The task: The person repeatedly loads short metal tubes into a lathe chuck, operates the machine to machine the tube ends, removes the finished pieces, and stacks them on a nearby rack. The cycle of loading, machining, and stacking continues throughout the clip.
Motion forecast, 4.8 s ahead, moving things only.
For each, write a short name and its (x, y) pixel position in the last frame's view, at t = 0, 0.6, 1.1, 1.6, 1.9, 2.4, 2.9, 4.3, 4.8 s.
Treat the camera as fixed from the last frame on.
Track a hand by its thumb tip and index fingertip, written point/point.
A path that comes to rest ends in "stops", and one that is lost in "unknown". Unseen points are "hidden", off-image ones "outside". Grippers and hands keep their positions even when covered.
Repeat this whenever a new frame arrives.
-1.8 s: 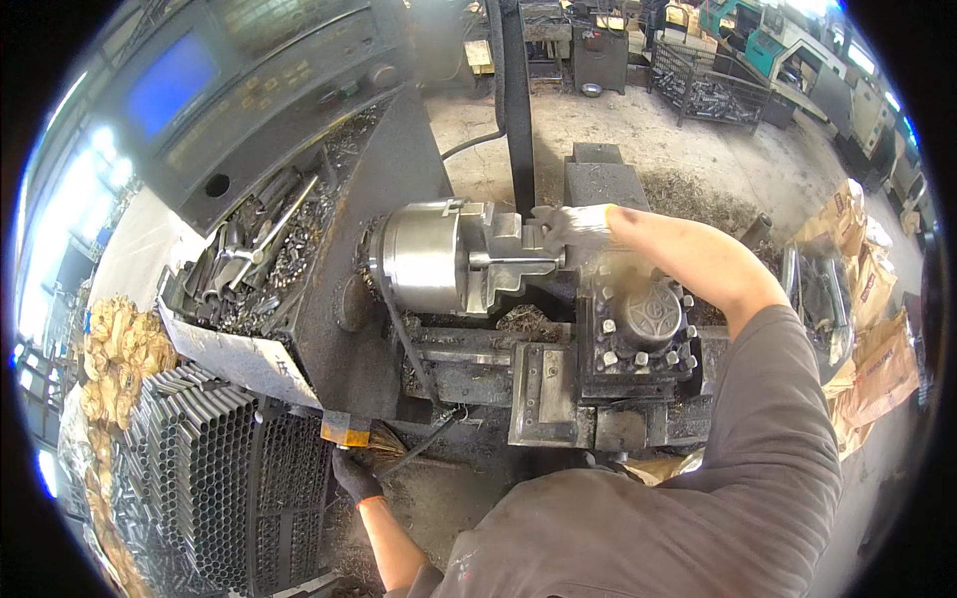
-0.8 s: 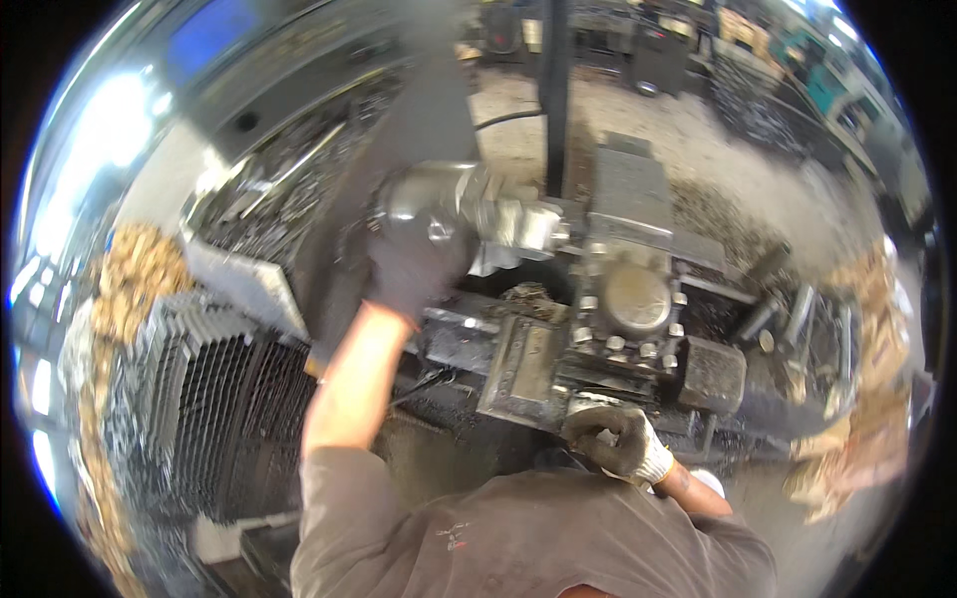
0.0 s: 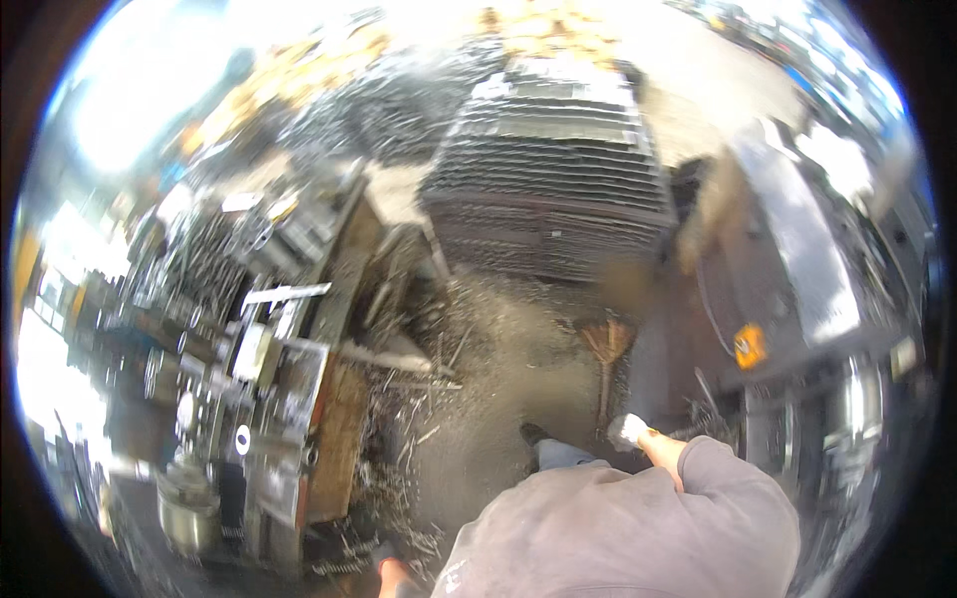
short steel tube: (266, 444) (266, 444) (266, 444) (266, 444) (266, 444) (266, 444) (266, 444) (266, 444) (178, 423)
left hand: (404, 538)/(399, 538) outside outside (377, 591)/(387, 592) (483, 552)/(485, 557) (465, 545)/(462, 549) (438, 554)/(431, 556) (326, 541)/(331, 539) (374, 561)/(381, 558)
right hand: (614, 446)/(616, 445) (511, 344)/(514, 348) (439, 367)/(435, 368) (236, 359)/(226, 364) (188, 426)/(186, 435) (191, 423)/(186, 430) (179, 439)/(181, 435) (238, 426)/(228, 425) (189, 399)/(177, 391)

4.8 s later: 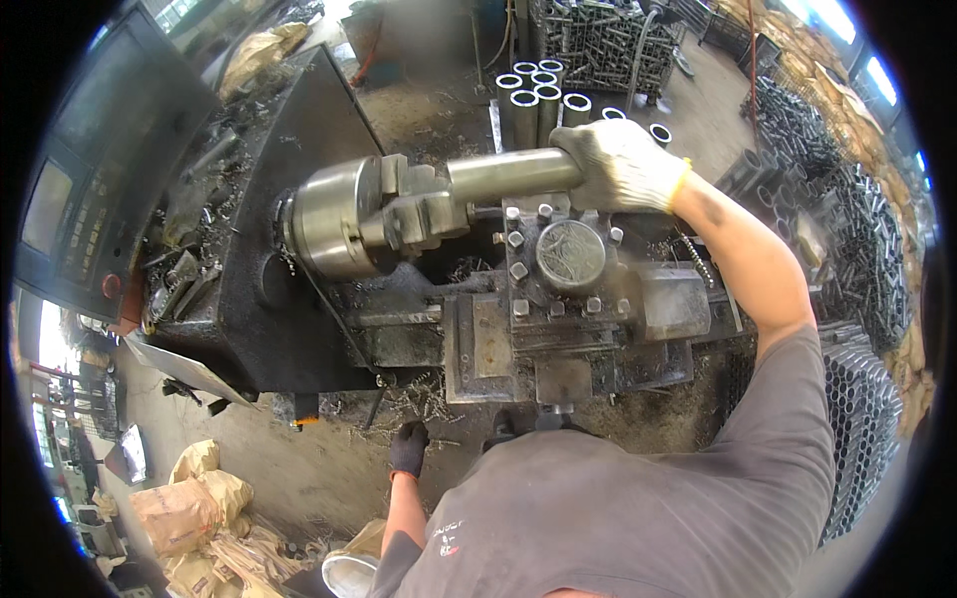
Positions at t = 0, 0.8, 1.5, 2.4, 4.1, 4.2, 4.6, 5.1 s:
short steel tube: (511, 175) (490, 208) (479, 203) (479, 203) hidden hidden hidden hidden
short steel tube: hidden hidden hidden (594, 388) (469, 464) (441, 498) outside outside
left hand: (418, 424)/(423, 424) (291, 440)/(311, 439) (291, 425)/(309, 432) (156, 221)/(127, 212) (544, 585)/(546, 581) (585, 570)/(586, 567) (649, 528)/(651, 524) outside
right hand: (571, 195)/(570, 165) (511, 218)/(501, 198) (582, 217)/(581, 211) (570, 394)/(576, 367) (473, 470)/(461, 459) (445, 505)/(431, 497) outside outside

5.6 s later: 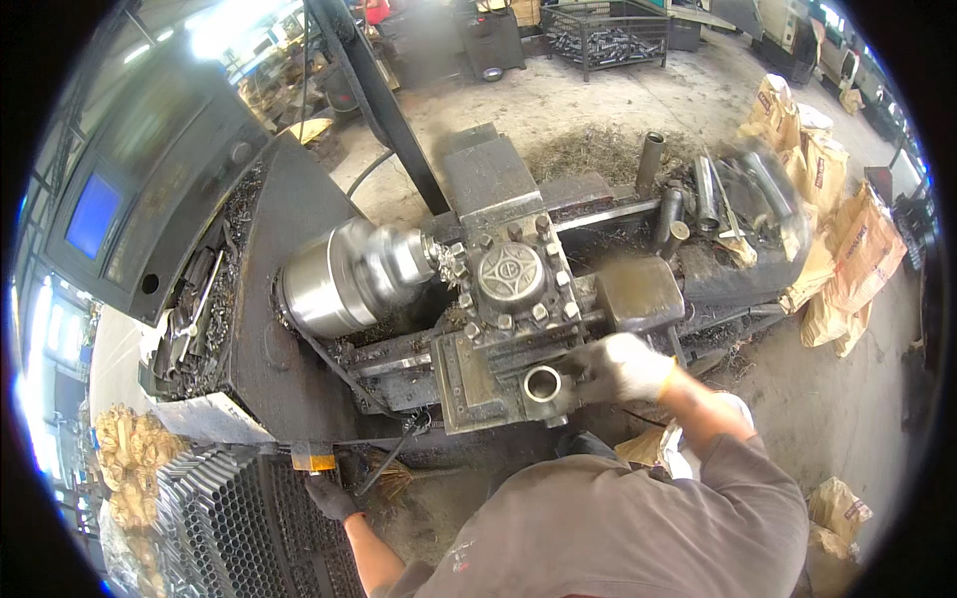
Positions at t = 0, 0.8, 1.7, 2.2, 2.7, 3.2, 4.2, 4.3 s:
short steel tube: hidden (435, 254) (435, 254) (459, 247) (715, 334) hidden hidden hidden
short steel tube: (544, 392) (544, 392) (544, 392) (544, 392) (544, 392) (544, 392) (445, 251) (434, 252)
left hand: (323, 470)/(312, 470) (467, 534)/(463, 534) (450, 497)/(448, 495) (450, 274)/(434, 237) (447, 257)/(429, 230) (441, 280)/(426, 240) (319, 479)/(329, 469) (320, 476)/(330, 471)
right hand: (570, 388)/(563, 357) (505, 192)/(482, 184) (466, 231)/(464, 223) (475, 246)/(477, 243) (705, 364)/(711, 358) (592, 396)/(587, 350) (461, 256)/(449, 254) (451, 251)/(433, 246)

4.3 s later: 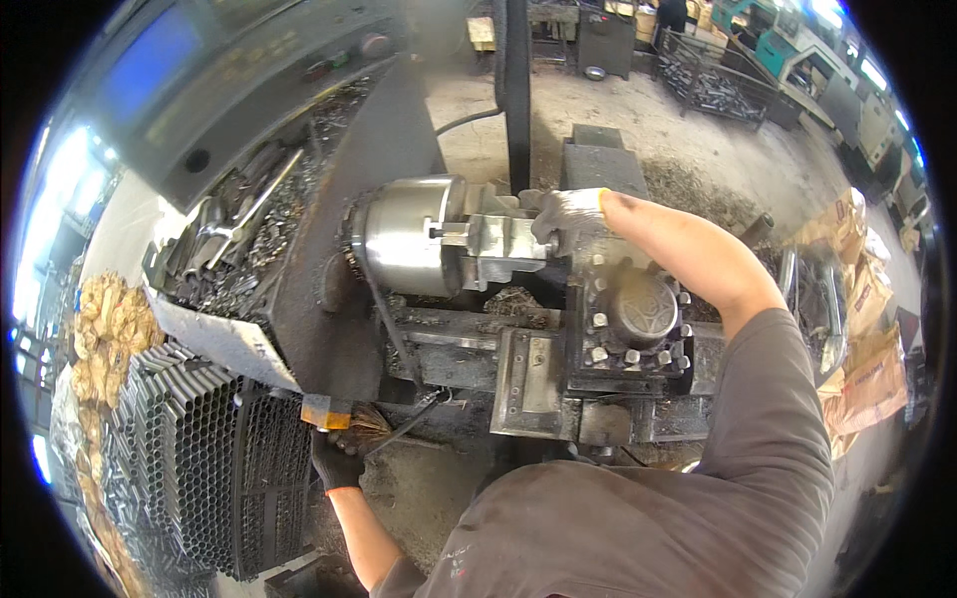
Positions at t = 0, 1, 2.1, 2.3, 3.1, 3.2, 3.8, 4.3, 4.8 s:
short steel tube: (535, 239) (558, 238) hidden hidden hidden hidden hidden hidden hidden
short steel tube: hidden hidden hidden hidden (178, 415) (179, 413) outside outside outside
short steel tube: hidden hidden hidden hidden (183, 398) (182, 394) outside outside outside
left hand: (319, 425)/(331, 423) (340, 97)/(309, 59) outside outside outside outside/(441, 597) outside outside outside
right hand: (553, 245)/(532, 231) (690, 392)/(682, 366) (331, 554)/(324, 542) (204, 462)/(214, 458) (180, 409)/(183, 398) (183, 409)/(183, 395) outside outside unknown

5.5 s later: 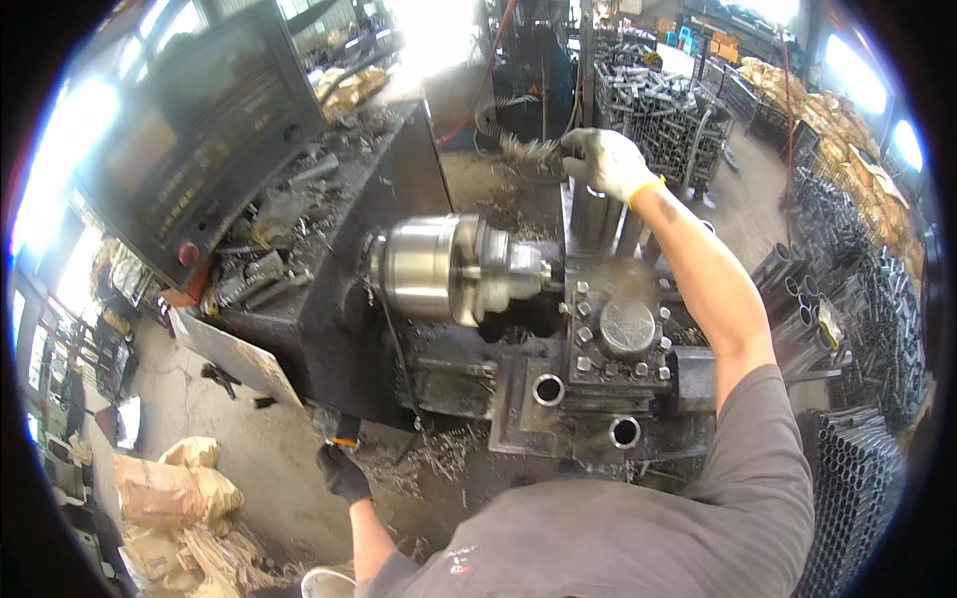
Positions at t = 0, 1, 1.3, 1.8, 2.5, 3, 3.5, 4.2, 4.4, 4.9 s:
short steel tube: (544, 269) (544, 269) (544, 269) (548, 269) (546, 272) (555, 278) (547, 280) (600, 283) (602, 279) hidden
short steel tube: (547, 398) (547, 398) (543, 398) (496, 352) (495, 353) (526, 400) (545, 401) (545, 401) (545, 401) (554, 282)
left hand: (332, 448)/(331, 447) (493, 409)/(488, 391) (539, 402)/(541, 365) (527, 349)/(515, 326) (536, 351)/(517, 322) (548, 400)/(542, 376) (524, 347)/(521, 302) (546, 292)/(544, 268) (540, 398)/(520, 349) (530, 318)/(509, 287)
right hand: (569, 156)/(562, 134) (579, 272)/(574, 266) (573, 279)/(567, 268) (554, 294)/(563, 279) (547, 296)/(555, 284) (570, 297)/(559, 297) (553, 299)/(552, 300) (631, 297)/(624, 291) (620, 283)/(617, 266) (589, 265)/(586, 256)

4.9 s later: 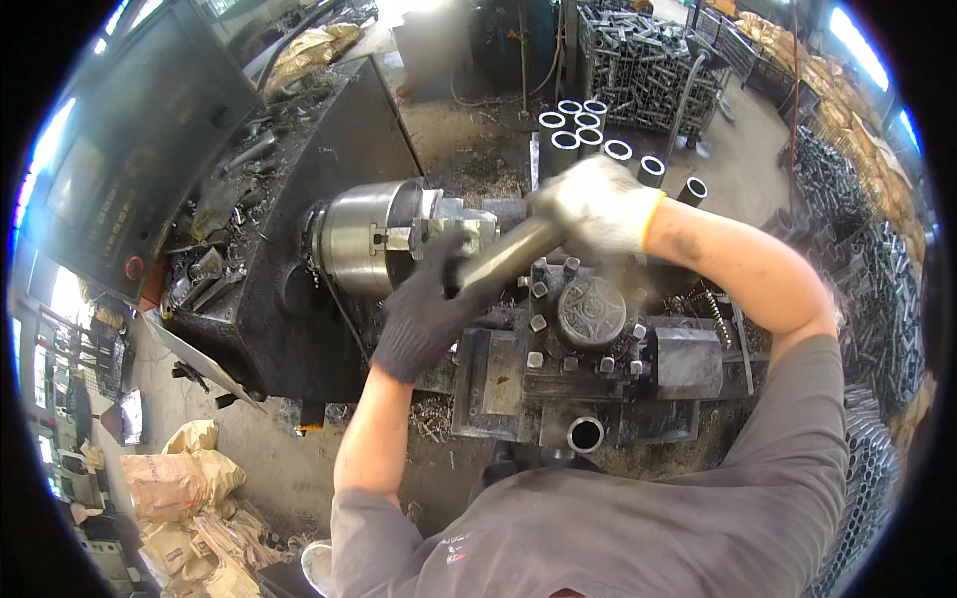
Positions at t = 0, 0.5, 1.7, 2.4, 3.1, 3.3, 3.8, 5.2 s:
short steel tube: hidden hidden (649, 187) (625, 504) (430, 577) outside outside outside
short steel tube: (508, 254) (536, 247) hidden (499, 303) hidden hidden hidden hidden
left hand: (481, 298)/(459, 260) (323, 434)/(339, 435) (212, 355)/(195, 345) (458, 496)/(447, 436) outside outside outside outside
right hand: (551, 234)/(548, 223) (573, 265)/(577, 252) (644, 217)/(647, 203) (592, 548)/(571, 528) outside outside outside unknown

